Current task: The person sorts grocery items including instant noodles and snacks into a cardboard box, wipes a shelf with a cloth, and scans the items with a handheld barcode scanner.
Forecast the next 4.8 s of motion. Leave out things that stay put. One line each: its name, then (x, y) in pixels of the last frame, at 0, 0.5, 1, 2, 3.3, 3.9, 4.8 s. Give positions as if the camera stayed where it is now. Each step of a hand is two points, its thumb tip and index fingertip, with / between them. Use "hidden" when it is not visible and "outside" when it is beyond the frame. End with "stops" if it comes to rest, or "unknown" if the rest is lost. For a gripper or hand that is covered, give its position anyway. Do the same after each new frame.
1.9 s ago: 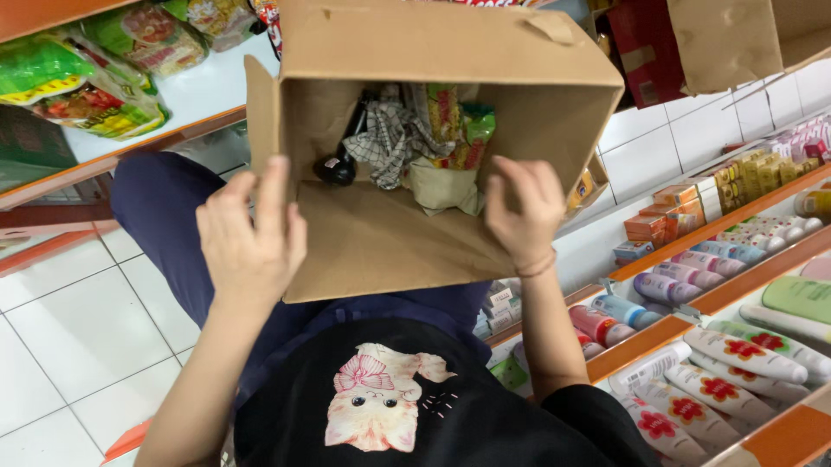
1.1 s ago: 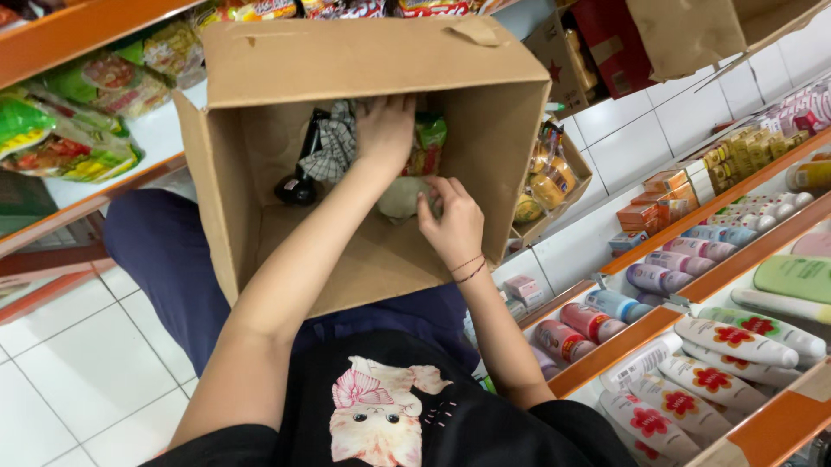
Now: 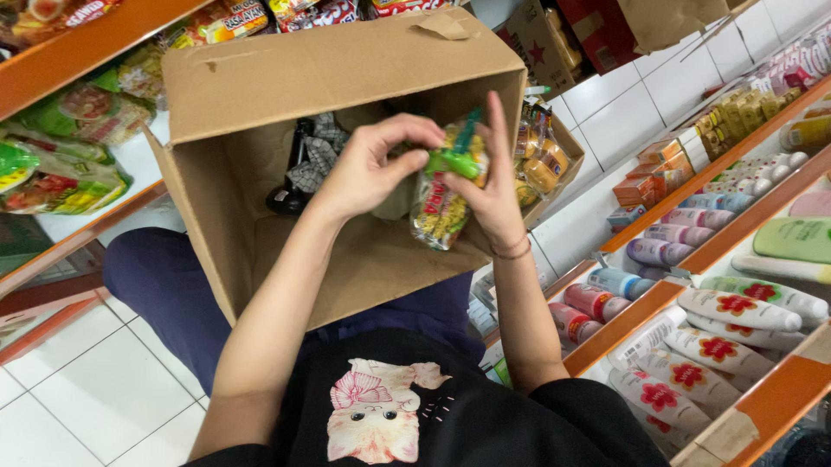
green and yellow noodle packet: (451, 184) (498, 207) (490, 208) (469, 170) (426, 178) (366, 202) (494, 179)
beige cloth: (393, 201) (399, 180) (406, 155) (426, 222) (319, 217) (280, 131) (408, 185)
left hand: (418, 160)/(426, 147) (402, 188)/(420, 170) (403, 176)/(398, 124) (412, 281)/(459, 258) (314, 246)/(308, 196) (325, 209)/(306, 153) (412, 255)/(435, 211)
right hand: (443, 185)/(494, 101) (529, 219)/(536, 139) (536, 212)/(510, 128) (523, 207)/(470, 111) (462, 167)/(444, 128) (381, 219)/(348, 168) (547, 168)/(496, 127)

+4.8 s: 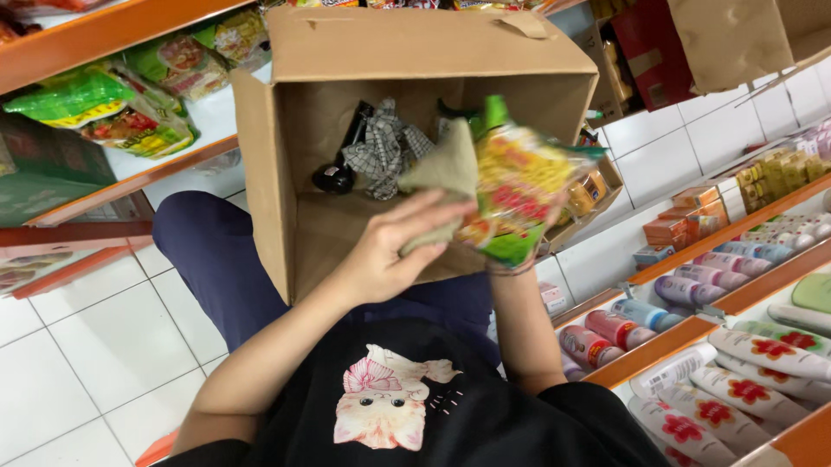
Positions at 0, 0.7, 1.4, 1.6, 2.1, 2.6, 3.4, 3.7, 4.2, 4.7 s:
green and yellow noodle packet: (519, 188) (562, 189) (506, 185) (472, 204) (459, 229) (489, 200) (483, 183) (487, 202) (519, 208) (513, 203)
beige cloth: (441, 182) (443, 201) stops
black and white checkered cloth: (384, 149) (385, 146) (449, 146) (445, 138) (444, 149) (386, 192) (438, 201) (435, 184) (418, 143) (404, 144)
left hand: (439, 245)/(467, 207) (410, 184)/(427, 143) (450, 200)/(437, 140) (458, 188)/(438, 148) (460, 208)/(450, 176) (382, 216)/(371, 171) (455, 255)/(487, 237) (458, 242)/(461, 215) (422, 152)/(403, 129) (369, 164)/(367, 166)
right hand: (571, 184)/(526, 141) (617, 206)/(586, 162) (524, 211)/(505, 158) (484, 206)/(462, 165) (474, 205)/(450, 181) (516, 177)/(479, 147) (488, 213)/(455, 176) (500, 203)/(461, 168) (569, 210)/(513, 155) (568, 223)/(515, 171)

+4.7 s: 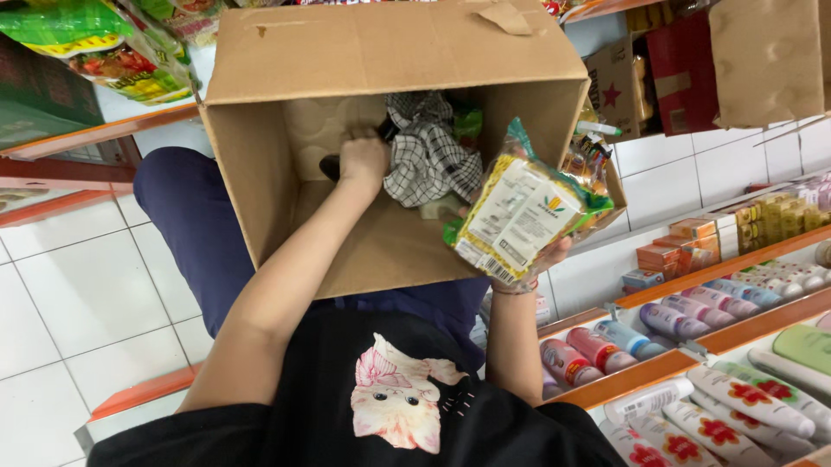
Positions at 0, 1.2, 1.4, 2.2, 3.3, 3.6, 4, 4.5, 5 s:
open brown cardboard box: (393, 143) (393, 143) (393, 143) (393, 143) (393, 143) (393, 143) (361, 149) (393, 163) (396, 142)
green and yellow noodle packet: (522, 214) (509, 181) (501, 179) (502, 171) (451, 177) (291, 192) (3, 203) (147, 89) (194, 54)
black handheld barcode scanner: (338, 163) (379, 174) (360, 208) (415, 291) (359, 189) stops
left hand: (378, 150)/(376, 152) (365, 226)/(353, 200) (380, 262)/(368, 234) (403, 327)/(397, 289) (426, 270)/(401, 207) (323, 234)/(239, 186) (68, 240)/outside (157, 129)/(75, 70) (208, 95)/(144, 41)
right hand: (576, 243)/(529, 181) (560, 209)/(526, 174) (527, 209)/(517, 176) (512, 198)/(512, 164) (464, 233)/(472, 178) (358, 300)/(334, 218) (197, 153)/(133, 107) (187, 120)/(196, 93) (234, 97)/(210, 55)

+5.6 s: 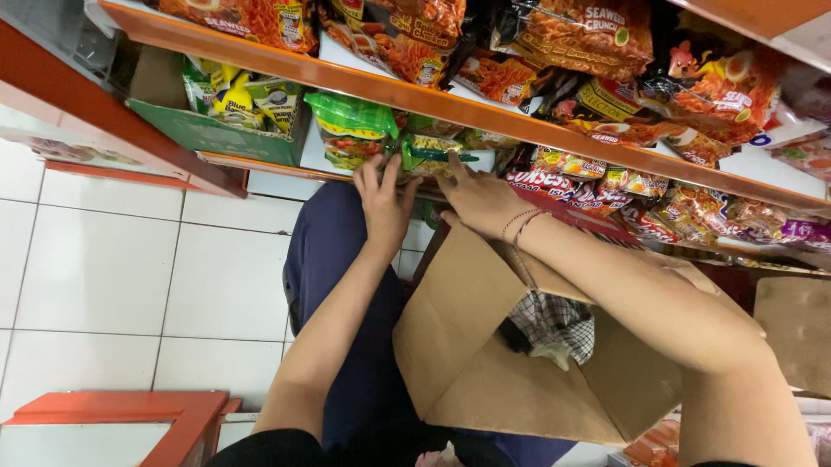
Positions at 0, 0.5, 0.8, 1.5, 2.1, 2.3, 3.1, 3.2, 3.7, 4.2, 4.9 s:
open brown cardboard box: (556, 324) (556, 324) (556, 324) (556, 324) (556, 324) (556, 324) (556, 324) (556, 324) (571, 320) (564, 323) (624, 364)
green and yellow noodle packet: (582, 294) (582, 294) (582, 294) (582, 294) (582, 298) (576, 295) (623, 376) (620, 364) (514, 367) (576, 413) (649, 396)
left hand: (413, 181)/(397, 156) (406, 173)/(391, 152) (409, 175)/(397, 156) (593, 378)/(607, 365) (581, 290)/(586, 263) (569, 280)/(581, 265) (609, 366)/(615, 314) (615, 407)/(612, 304) (513, 394)/(502, 322) (544, 432)/(556, 369) (612, 412)/(627, 353)
right hand: (446, 218)/(443, 178) (448, 217)/(439, 181) (453, 197)/(440, 170) (696, 394)/(694, 353) (673, 390)/(679, 364) (664, 381)/(670, 358) (628, 384)/(620, 330) (617, 378)/(623, 329) (700, 384)/(749, 395) (689, 407)/(696, 415) (712, 446)/(717, 458)

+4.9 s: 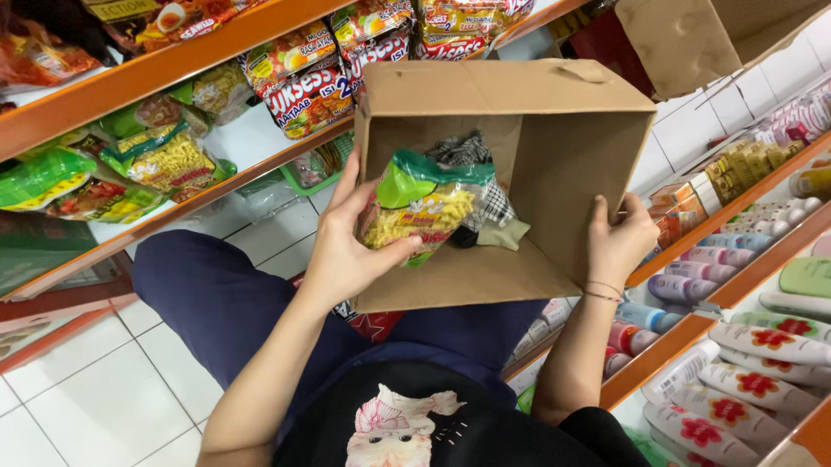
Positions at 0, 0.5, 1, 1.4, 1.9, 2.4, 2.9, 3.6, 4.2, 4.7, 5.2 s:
open brown cardboard box: (496, 184) (461, 160) stops
green and yellow noodle packet: (422, 205) (355, 186) (135, 189) (180, 128) (196, 112) (189, 101) (182, 85) (323, 123) stops
black and white checkered cloth: (474, 175) (474, 175) (474, 175) (474, 175) (474, 175) (474, 175) (474, 175) (474, 175) (438, 172) (386, 195) (386, 195)
left hand: (414, 243)/(393, 182) (359, 226)/(334, 167) (225, 210)/(156, 160) (181, 153)/(151, 113) (194, 181)/(160, 132) (190, 178)/(156, 126) (195, 180)/(156, 128) (214, 179)/(180, 134) (457, 244)/(458, 217) (421, 250)/(431, 214) (426, 247)/(427, 214)
right hand: (600, 197)/(612, 203) (381, 222)/(405, 157) (216, 200)/(114, 138) (229, 141)/(197, 90) (240, 113)/(214, 87) (222, 102)/(204, 85) (225, 125)/(183, 94) (196, 181)/(170, 131) (450, 216)/(466, 155) (459, 210)/(456, 197) (470, 186)/(472, 185)

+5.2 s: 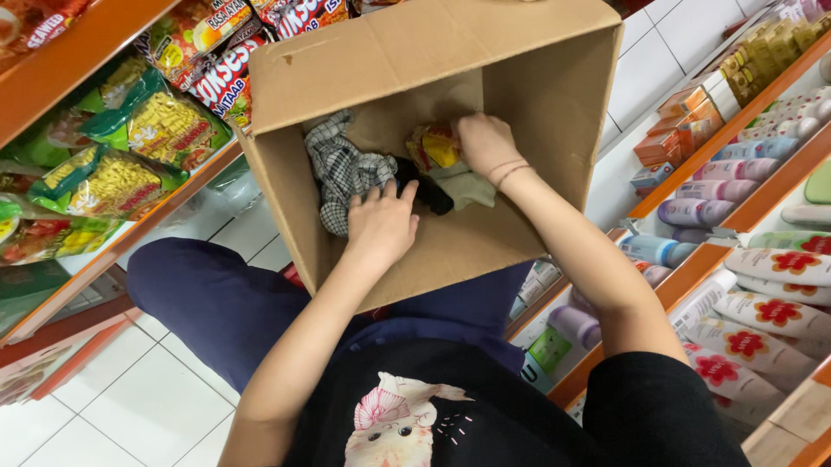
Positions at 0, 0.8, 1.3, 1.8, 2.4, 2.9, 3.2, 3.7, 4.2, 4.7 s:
red and yellow noodle packet: (435, 147) (394, 175) (473, 186) (536, 153) (531, 148) (517, 141) (488, 149) (428, 208) (235, 276) (81, 165)
black handheld barcode scanner: (423, 187) hidden hidden (417, 179) (448, 197) (427, 278) (446, 298) (342, 304) (149, 284) (33, 304)
left hand: (412, 219)/(411, 180) (396, 218)/(391, 177) (397, 194)/(413, 160) (458, 190)/(437, 180) (443, 229)/(421, 168) (430, 322)/(419, 276) (436, 340)/(430, 295) (381, 317)/(349, 249) (207, 320)/(188, 265) (105, 312)/(46, 271)
right hand: (463, 140)/(464, 139) (436, 223)/(446, 172) (472, 210)/(481, 153) (524, 176)/(552, 134) (546, 150)/(545, 116) (531, 152)/(532, 108) (505, 154)/(500, 116) (446, 261)/(460, 192) (245, 272)/(219, 223) (119, 153)/(125, 154)

